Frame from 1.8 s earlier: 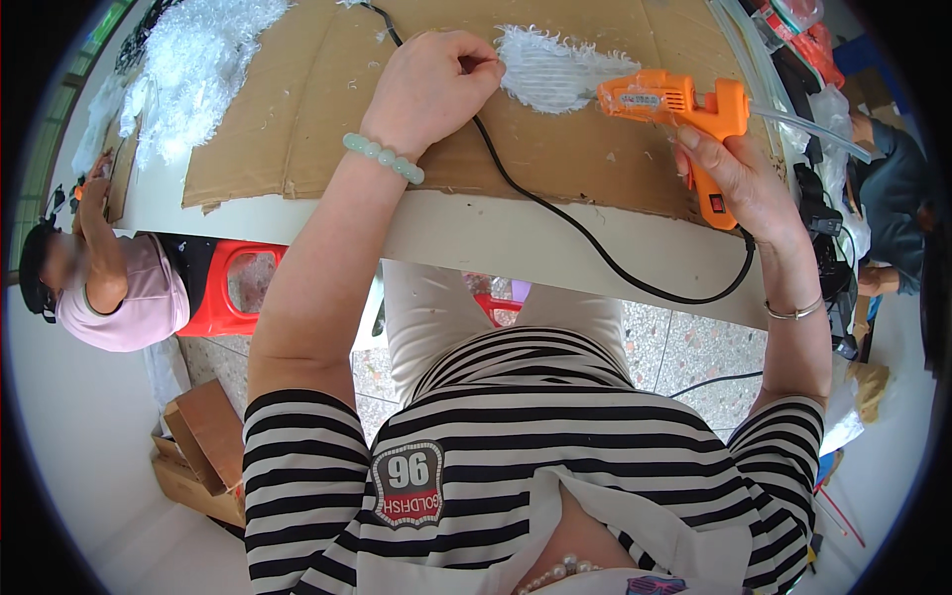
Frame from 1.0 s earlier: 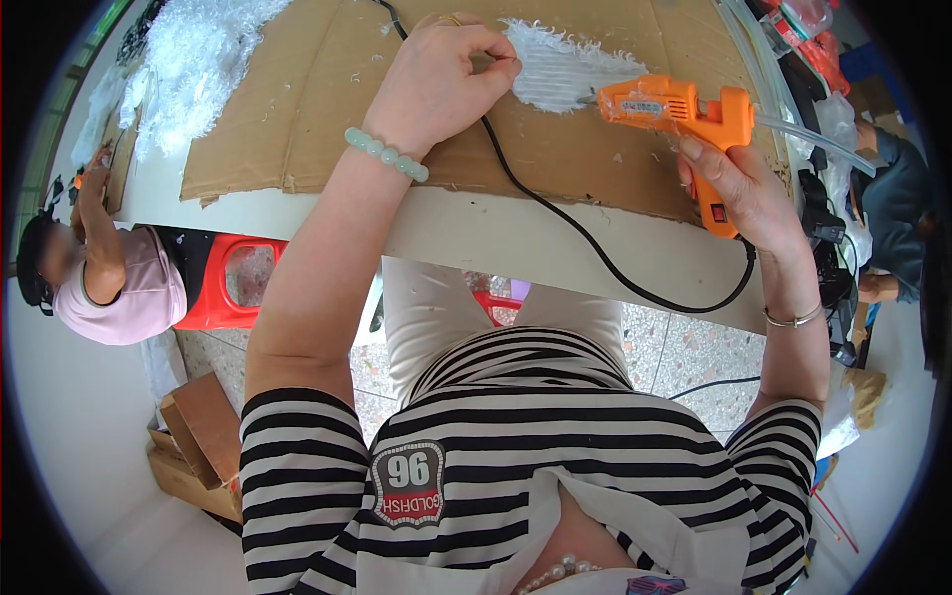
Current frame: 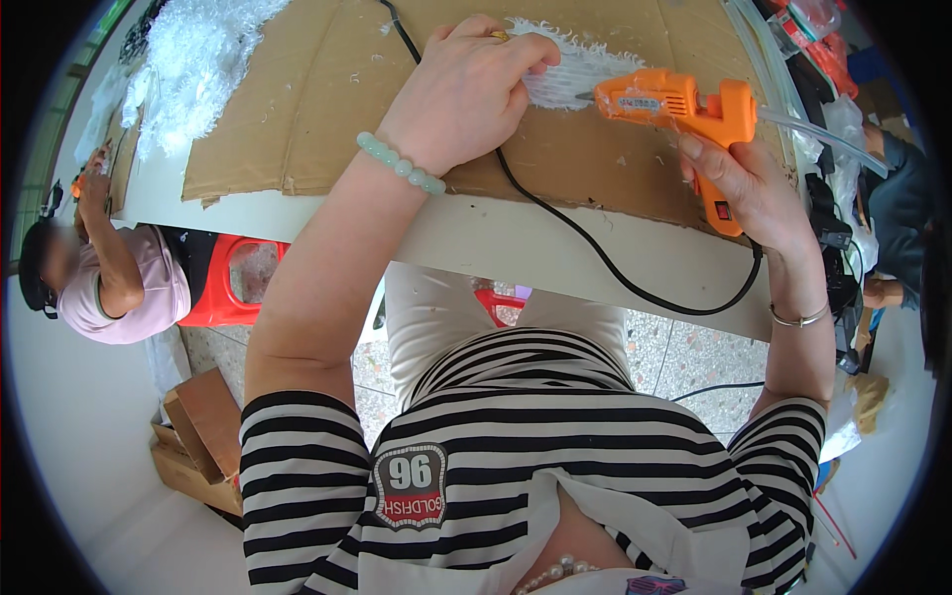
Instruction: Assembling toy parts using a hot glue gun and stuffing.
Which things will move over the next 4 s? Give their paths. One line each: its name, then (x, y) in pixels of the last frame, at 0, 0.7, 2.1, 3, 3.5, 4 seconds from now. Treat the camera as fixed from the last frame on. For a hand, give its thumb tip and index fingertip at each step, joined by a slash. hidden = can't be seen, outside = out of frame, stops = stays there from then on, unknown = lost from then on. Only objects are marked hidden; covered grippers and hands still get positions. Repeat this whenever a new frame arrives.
orange hot glue gun: (693, 113) (665, 104) (692, 106) (705, 37) (695, 44) (695, 53)
white fringed fabric piece: (573, 68) (563, 65) (569, 65) (576, 67) (579, 70) (596, 69)
left hand: (502, 72)/(547, 63) (495, 60)/(544, 48) (490, 62)/(534, 52) (493, 81)/(475, 77) (506, 51)/(508, 43) (547, 107)/(556, 94)
right hand: (685, 143)/(677, 140) (658, 136)/(655, 144) (693, 136)/(681, 141) (717, 38)/(660, 35) (689, 33)/(656, 29) (687, 36)/(655, 36)

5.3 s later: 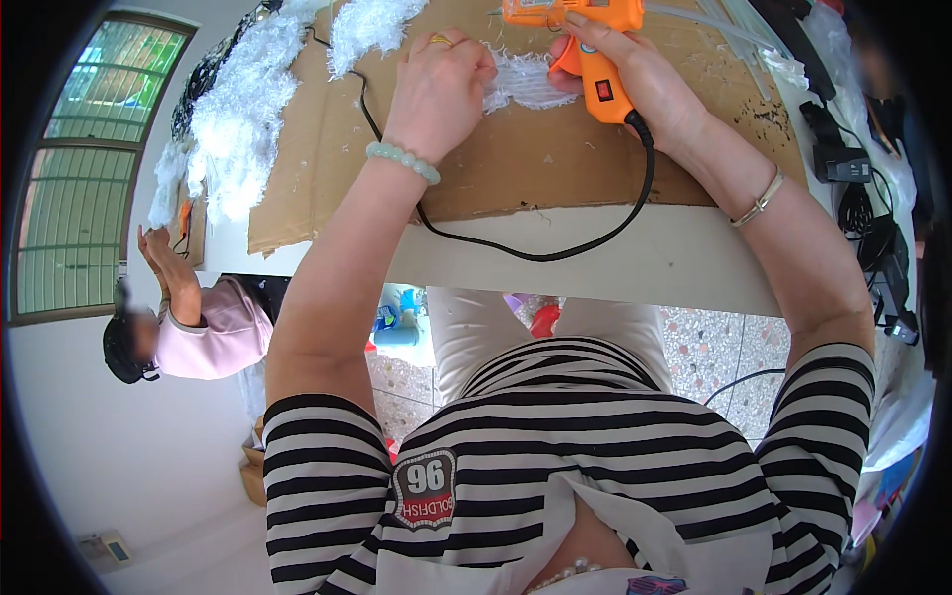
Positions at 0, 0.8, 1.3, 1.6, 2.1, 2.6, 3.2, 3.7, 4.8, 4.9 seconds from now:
left hand: (477, 74)/(484, 71) (473, 56)/(458, 52) (468, 110)/(464, 101) (481, 81)/(479, 77) (443, 103)/(437, 100) (422, 102)/(444, 87) (408, 73)/(428, 47) (439, 83)/(460, 65) (441, 54)/(457, 41) (439, 53)/(456, 40)

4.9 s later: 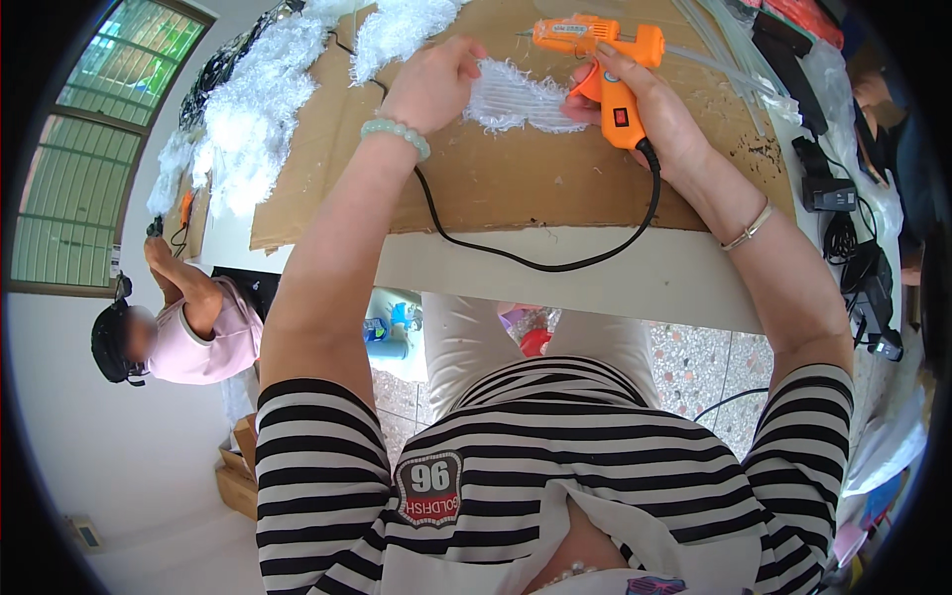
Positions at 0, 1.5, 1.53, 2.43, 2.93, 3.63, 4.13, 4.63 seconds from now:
orange hot glue gun: (610, 52) (626, 28) (627, 29) (702, 111) (689, 99) (679, 100) stops
white fringed fabric piece: (522, 98) (553, 100) (555, 101) (554, 100) (563, 108) (565, 108) (554, 107) (550, 107)
left hand: (461, 72)/(477, 62) (525, 79)/(537, 70) (528, 85)/(542, 76) (523, 77)/(545, 60) (535, 82)/(551, 75) (535, 89)/(554, 89) stops
right hand: (603, 52)/(581, 72) (620, 25)/(591, 37) (623, 25)/(595, 37) (703, 111)/(677, 125) (683, 107)/(669, 118) (666, 114)/(662, 126) (670, 115)/(667, 128) (670, 118)/(670, 136)

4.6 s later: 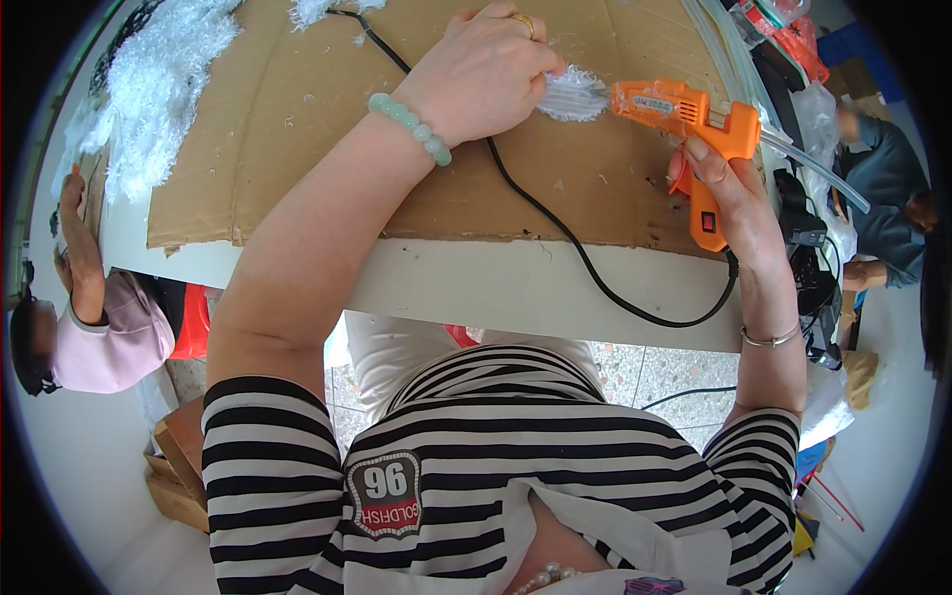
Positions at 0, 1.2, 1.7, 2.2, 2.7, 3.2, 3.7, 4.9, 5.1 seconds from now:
orange hot glue gun: (702, 125) (692, 136) (665, 118) (666, 116) (742, 139) (742, 152) (765, 152) (695, 148) (675, 148)
white fringed fabric piece: (564, 94) (559, 95) (546, 90) (537, 89) (572, 92) (584, 92) (584, 92) (588, 23) outside
left hand: (532, 71)/(548, 69) (529, 67)/(550, 69) (529, 67)/(543, 68) (524, 61)/(548, 63) (513, 59)/(553, 52) (517, 41)/(548, 21) outside (492, 17)/outside outside
right hand: (698, 142)/(673, 149) (684, 156)/(666, 159) (654, 150)/(642, 139) (663, 148)/(650, 145) (746, 160)/(708, 163) (748, 164)/(704, 171) (769, 167)/(722, 156) (694, 172)/(710, 147) (690, 184)/(704, 148)

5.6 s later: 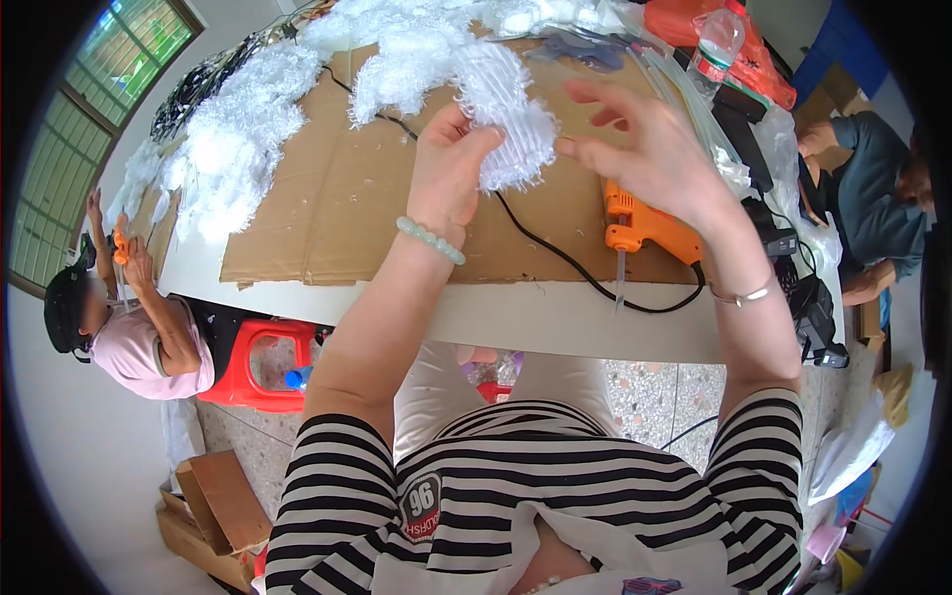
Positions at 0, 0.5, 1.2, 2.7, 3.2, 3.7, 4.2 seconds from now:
white fringed fabric piece: (504, 116) (517, 131) (519, 141) (521, 157) (528, 175) (510, 149) (498, 142)
left hand: (498, 130)/(499, 105) (512, 153)/(521, 126) (515, 157)/(522, 139) (517, 165)/(526, 149) (525, 181)/(535, 170) (509, 154)/(517, 141) (502, 145)/(510, 129)
right hand: (585, 149)/(585, 95) (556, 81)/(537, 83) (537, 106)/(530, 96) (577, 79)/(557, 78) (551, 113)/(545, 104) (551, 103)/(540, 87) (544, 120)/(540, 114)

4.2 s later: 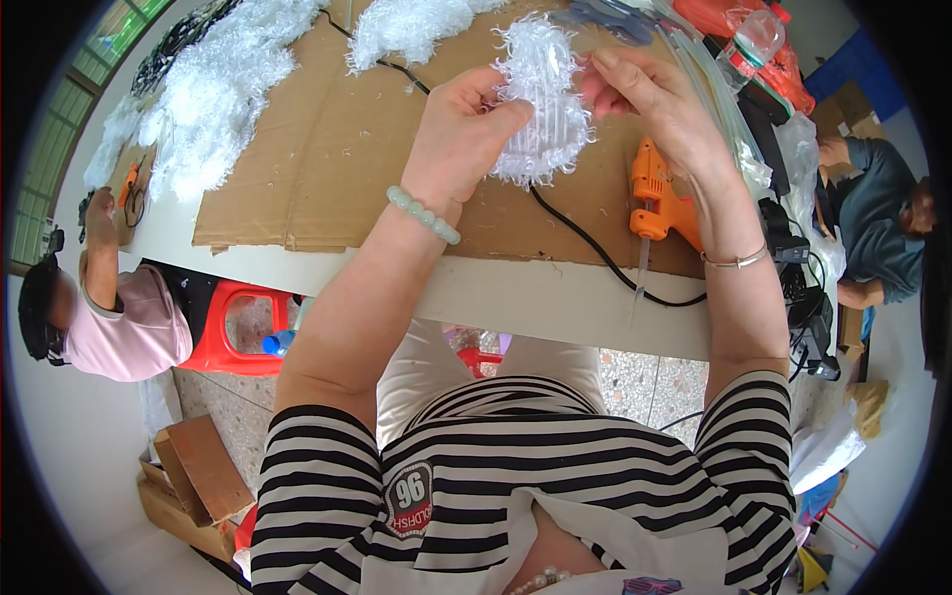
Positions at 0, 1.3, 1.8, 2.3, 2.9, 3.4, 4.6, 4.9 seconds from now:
white fringed fabric piece: (540, 101) (508, 91) (532, 75) (544, 43) (548, 53) (571, 63) hidden hidden
left hand: (528, 105)/(537, 88) (511, 90)/(509, 75) (485, 58)/(507, 58) (507, 80)/(516, 79) (526, 88)/(530, 89) (508, 64)/(525, 74) (160, 136)/(148, 141) (421, 152)/(426, 129)
right hand: (582, 84)/(574, 77) (548, 135)/(538, 74) (572, 85)/(566, 96) (592, 64)/(578, 69) (567, 87)/(567, 96) (556, 100)/(559, 106) (579, 77)/(556, 77) (530, 154)/(504, 129)

